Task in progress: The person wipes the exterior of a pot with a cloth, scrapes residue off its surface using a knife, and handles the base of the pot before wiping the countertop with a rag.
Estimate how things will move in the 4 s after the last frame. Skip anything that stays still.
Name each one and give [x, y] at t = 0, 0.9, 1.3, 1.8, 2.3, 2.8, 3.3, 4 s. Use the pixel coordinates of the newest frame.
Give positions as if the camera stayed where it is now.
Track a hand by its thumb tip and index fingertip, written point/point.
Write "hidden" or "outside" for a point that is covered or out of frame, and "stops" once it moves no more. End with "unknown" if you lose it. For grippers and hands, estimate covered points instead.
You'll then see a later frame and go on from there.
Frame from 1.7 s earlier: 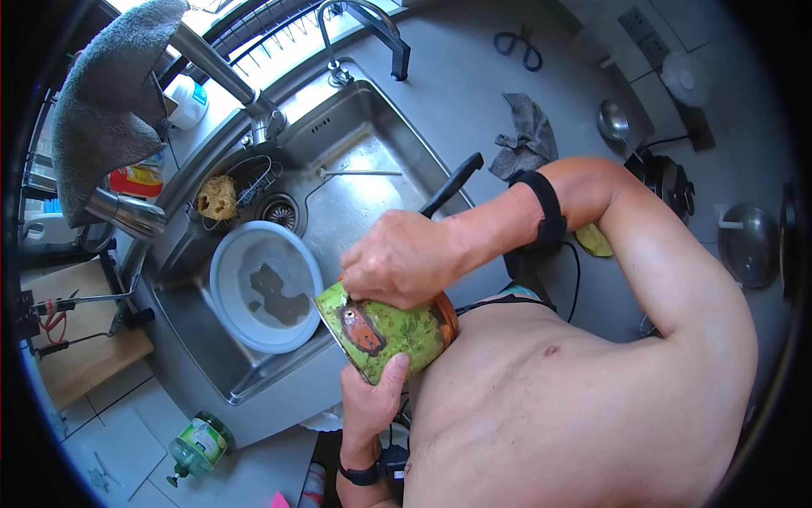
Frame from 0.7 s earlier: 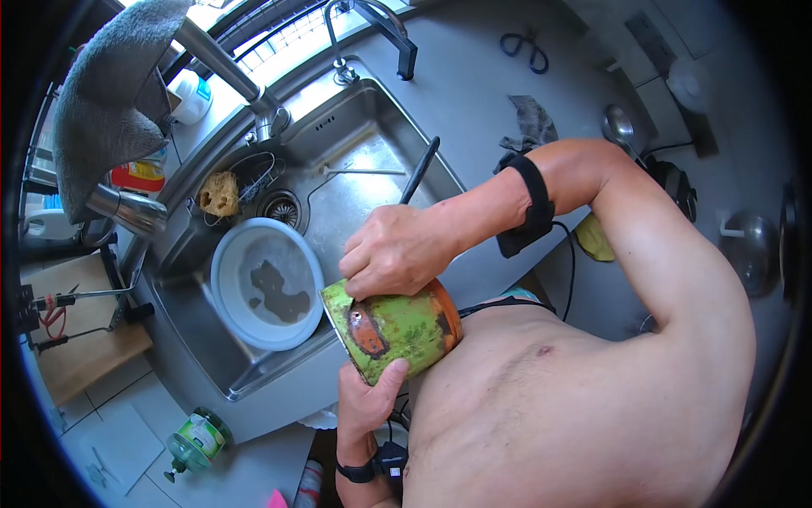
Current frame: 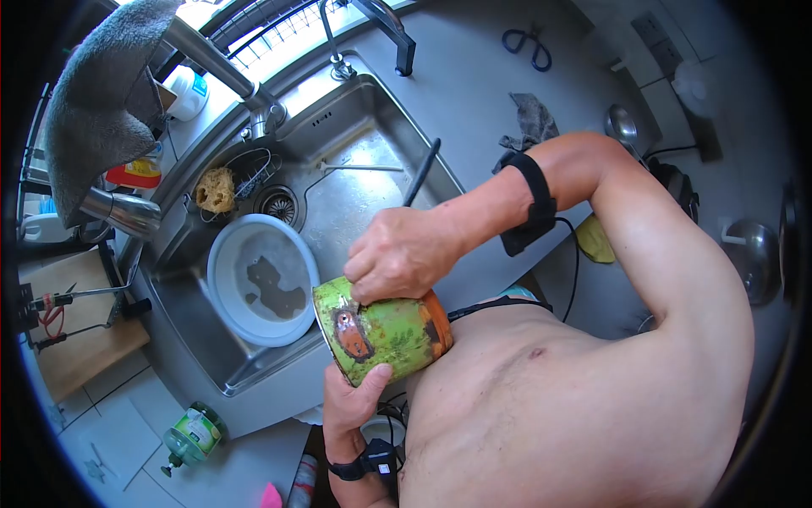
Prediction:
green pot with orange base: [382, 331] [383, 332] [385, 332] [384, 329] [387, 326] [391, 336] [390, 337] [398, 340]
small dark-handled knife: [357, 305] [349, 296] [340, 304] [340, 304] [346, 295] hidden hidden hidden
left hand: [387, 364]/[384, 344] [387, 361]/[387, 344] [390, 359]/[390, 343] [390, 361]/[390, 344] [388, 357]/[389, 339] [394, 359]/[395, 343] [390, 358]/[391, 337] [381, 335]/[387, 308]
right hand: [380, 293]/[381, 287] [374, 287]/[367, 281] [367, 299]/[367, 290] [362, 296]/[361, 288] [369, 285]/[370, 279] [398, 320]/[394, 313] [384, 302]/[384, 291] [381, 286]/[385, 279]

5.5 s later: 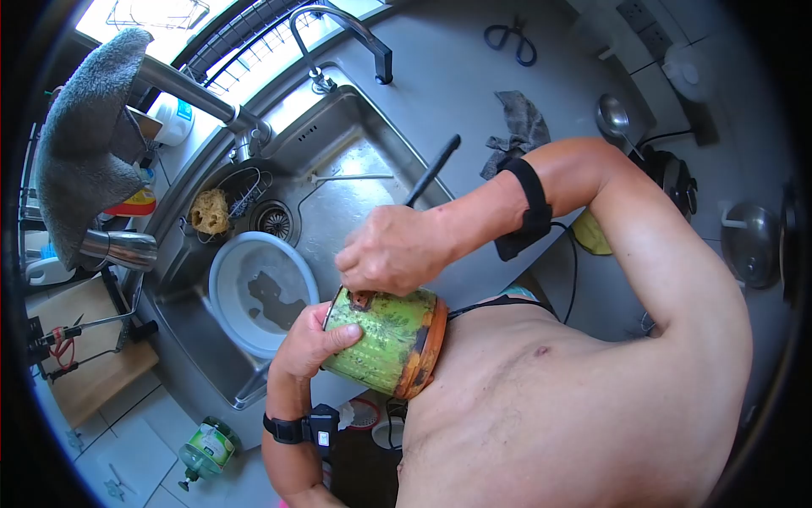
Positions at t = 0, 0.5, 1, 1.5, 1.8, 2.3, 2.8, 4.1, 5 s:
right hand: [372, 285]/[365, 280] [374, 289]/[367, 283] [378, 287]/[368, 280] [382, 274]/[373, 268] [385, 280]/[376, 273] [384, 302]/[377, 297] [394, 308]/[393, 299] [384, 296]/[389, 288] [393, 300]/[387, 295]

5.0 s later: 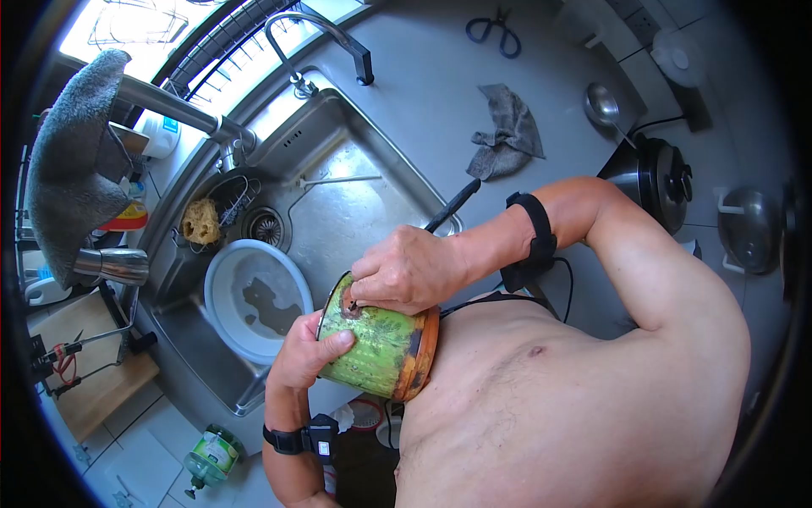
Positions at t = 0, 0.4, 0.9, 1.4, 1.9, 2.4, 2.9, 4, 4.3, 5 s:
small dark-handled knife: [354, 307] [361, 319] hidden hidden hidden hidden hidden hidden [397, 327] [401, 275]
left hand: [353, 336]/[361, 315] [352, 338]/[359, 316] [350, 337]/[359, 318] [349, 340]/[358, 320] [348, 341]/[357, 321] [350, 340]/[358, 318] [331, 315]/[353, 319] stops
right hand: [378, 304]/[372, 299] [378, 311]/[371, 305] [380, 309]/[370, 304] [378, 307]/[367, 303] [377, 311]/[367, 305] [359, 301]/[358, 293] [384, 311]/[384, 306] [417, 323]/[411, 317] [422, 326]/[416, 320] [405, 285]/[398, 280]

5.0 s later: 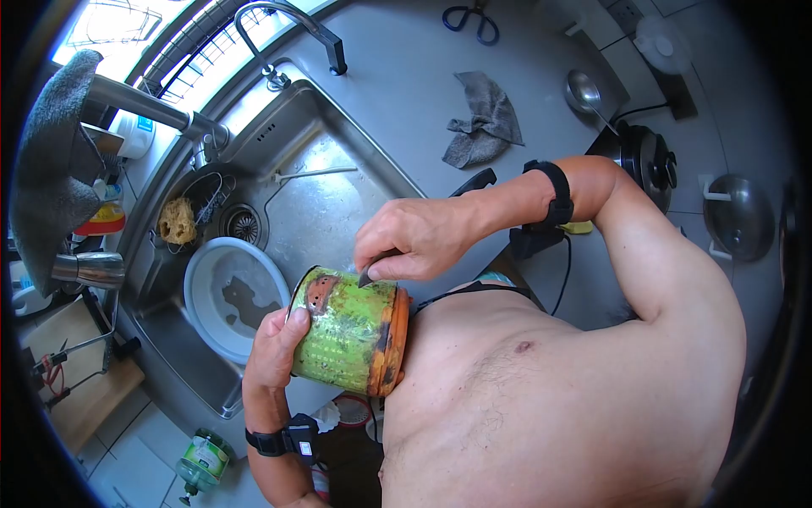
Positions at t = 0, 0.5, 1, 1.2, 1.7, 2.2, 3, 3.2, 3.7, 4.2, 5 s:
small dark-handled knife: [374, 268] [384, 325] [362, 267] [374, 266] [411, 302] [410, 338] [421, 354] [436, 363] [401, 262] [395, 267] [385, 273]
left hand: [301, 310]/[324, 312] [300, 310]/[323, 313] [299, 310]/[321, 311] [297, 306]/[320, 309] [296, 300]/[317, 306] [298, 297]/[321, 302] [299, 294]/[319, 300] [295, 293]/[317, 298] [290, 294]/[314, 297] [289, 299]/[312, 299] [302, 292]/[322, 298]
right hand: [378, 278]/[371, 273] [397, 328]/[389, 317] [367, 281]/[364, 271] [379, 279]/[374, 271] [414, 334]/[386, 322] [412, 343]/[397, 344] [420, 354]/[412, 350] [433, 366]/[428, 363] [404, 277]/[399, 267] [387, 278]/[397, 277] [390, 298]/[391, 280]

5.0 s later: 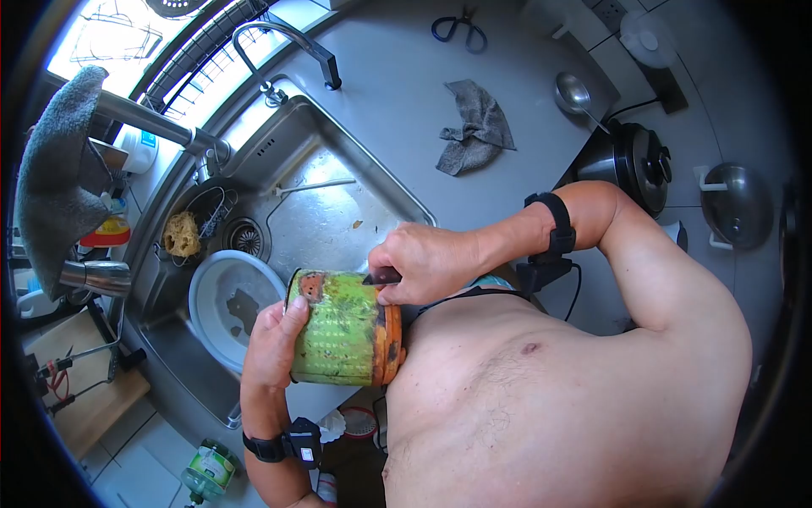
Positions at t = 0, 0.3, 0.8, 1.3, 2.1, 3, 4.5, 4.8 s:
green pot with orange base: [346, 328] [347, 327] [348, 327] [333, 328] [338, 341] [326, 346] [330, 352] [331, 351]
small dark-handled knife: [382, 277] [383, 276] [382, 279] [359, 295] [317, 324] [302, 331] [326, 363] [319, 349]
left hand: [302, 297]/[323, 303] [304, 297]/[324, 301] [305, 298]/[328, 304] [305, 331]/[313, 313] [342, 360]/[334, 343] [345, 371]/[338, 352] [394, 375]/[396, 348] [394, 374]/[396, 347]
right hand: [387, 301]/[388, 284] [385, 299]/[389, 292] [385, 293]/[386, 286] [320, 250]/[337, 267] [322, 339]/[319, 315] [309, 327]/[308, 305] [361, 361]/[354, 345] [357, 332]/[349, 323]

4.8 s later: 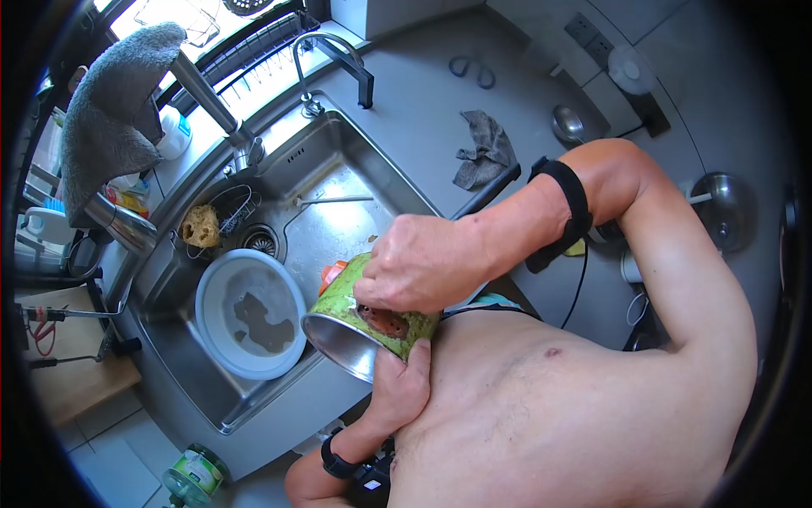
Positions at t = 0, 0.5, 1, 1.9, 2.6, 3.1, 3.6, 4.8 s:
green pot with orange base: [365, 320] [368, 319] [365, 315] [368, 316] [368, 315] [367, 310] [365, 309] [380, 308]
small dark-handled knife: [359, 309] hidden hidden hidden [361, 313] [372, 320] [383, 326] hidden
right hand: [397, 293]/[392, 281] [396, 285]/[391, 273] [402, 300]/[397, 288] [393, 301]/[387, 287] [396, 302]/[388, 289] [411, 315]/[410, 301] [407, 310]/[403, 301] [402, 287]/[403, 275]

